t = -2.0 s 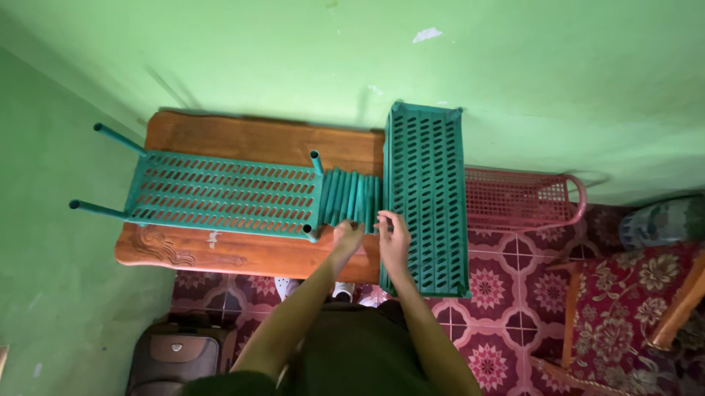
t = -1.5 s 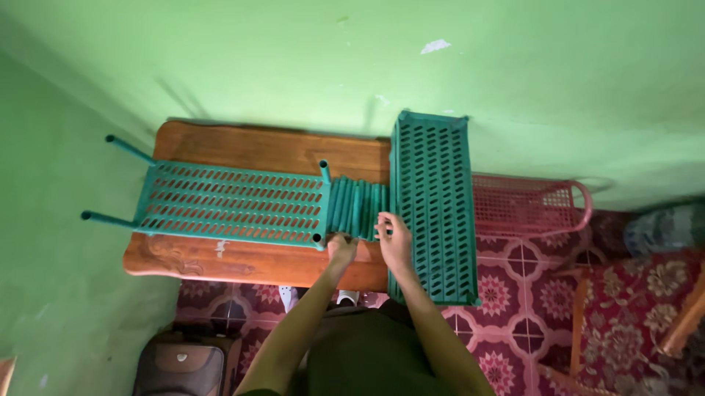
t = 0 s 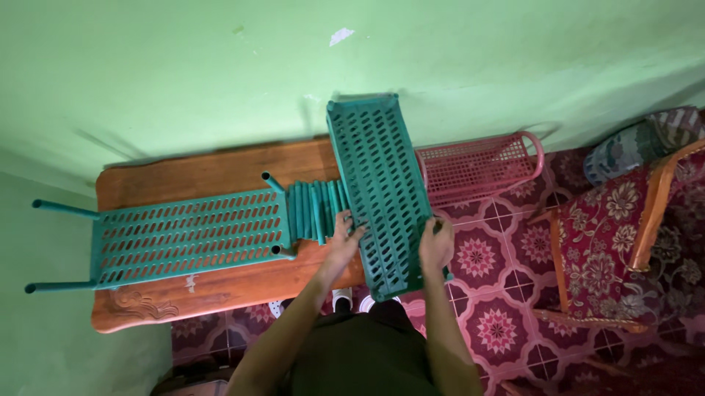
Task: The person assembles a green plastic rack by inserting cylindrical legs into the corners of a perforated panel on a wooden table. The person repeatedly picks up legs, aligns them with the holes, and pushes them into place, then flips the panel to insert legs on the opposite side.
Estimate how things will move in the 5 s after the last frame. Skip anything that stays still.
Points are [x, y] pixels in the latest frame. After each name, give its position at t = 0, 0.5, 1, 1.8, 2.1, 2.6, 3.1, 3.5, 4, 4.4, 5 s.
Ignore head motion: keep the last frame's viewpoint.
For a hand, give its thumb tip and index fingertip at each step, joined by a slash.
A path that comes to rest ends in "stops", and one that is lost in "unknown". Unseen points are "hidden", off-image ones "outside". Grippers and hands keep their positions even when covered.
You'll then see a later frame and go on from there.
green perforated plastic shelf panel: [382, 194] [386, 197] [387, 197] [384, 196] [382, 200] [384, 194] [382, 194] [381, 193] [346, 170] [308, 201] [140, 316]
left hand: [362, 227]/[352, 211] [362, 226]/[354, 212] [362, 230]/[356, 216] [353, 198]/[343, 199] [345, 169]/[339, 171] [343, 165]/[338, 163] [342, 160]/[339, 158] [346, 164]/[343, 159] [306, 168]/[304, 165] [281, 216]/[264, 200] [139, 330]/[144, 300]
right hand: [430, 219]/[435, 219] [426, 214]/[423, 220] [428, 215]/[424, 221] [410, 170]/[417, 168] [403, 150]/[411, 145] [404, 133]/[411, 137] [405, 128]/[409, 136] [404, 127]/[409, 137] [376, 165]/[381, 152] [326, 211]/[324, 198] [188, 366]/[168, 366]

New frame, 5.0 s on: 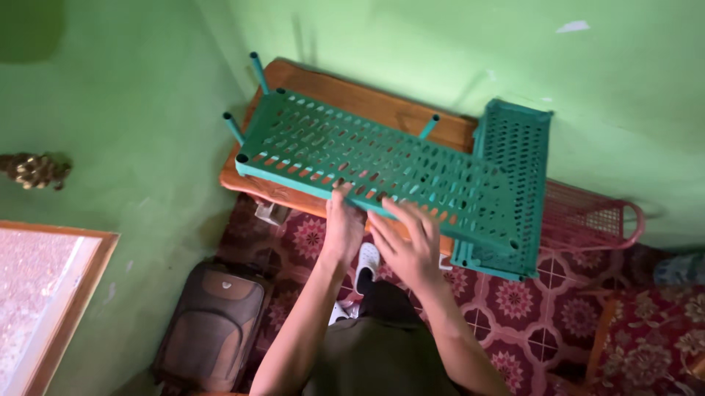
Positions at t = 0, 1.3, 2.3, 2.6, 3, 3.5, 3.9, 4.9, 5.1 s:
green perforated plastic shelf panel: [374, 171] [331, 116] [333, 119] [324, 118] [331, 114] [328, 108] [327, 116] [335, 130] [338, 133]
left hand: [348, 185]/[352, 166] [195, 136]/[221, 133] [213, 123]/[227, 131] [214, 120]/[227, 122] [219, 120]/[229, 122] [218, 118]/[234, 123] [225, 72]/[232, 76] [245, 65]/[249, 82] [249, 74]/[248, 86]
right hand: [378, 230]/[375, 219] [343, 142]/[340, 133] [349, 150]/[354, 139] [321, 153]/[320, 150] [237, 129]/[243, 130] [231, 125]/[236, 131] [257, 50]/[267, 67] [253, 62]/[259, 78] [255, 67]/[260, 76]

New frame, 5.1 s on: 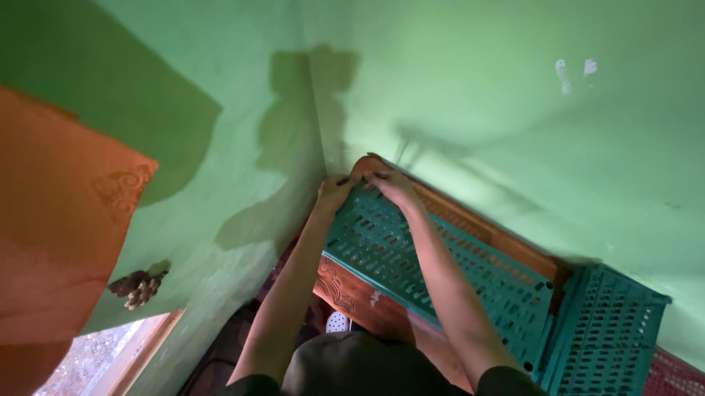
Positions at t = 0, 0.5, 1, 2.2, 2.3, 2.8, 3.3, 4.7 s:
green perforated plastic shelf panel: [436, 270] [438, 269] [432, 265] [415, 247] [417, 248] [421, 256] [429, 258] [424, 255]
left hand: [357, 179]/[351, 184] [355, 184]/[347, 185] [370, 175]/[363, 174] [537, 316]/[537, 268] [535, 317]/[538, 270] [536, 318]/[540, 276] [544, 321]/[543, 281] [543, 322]/[550, 288]
right hand: [366, 175]/[366, 180] [365, 182]/[367, 188] [397, 191]/[404, 195] [514, 308]/[522, 285] [512, 303]/[519, 280] [503, 292]/[507, 277] [512, 293]/[517, 276] [512, 288]/[515, 278]

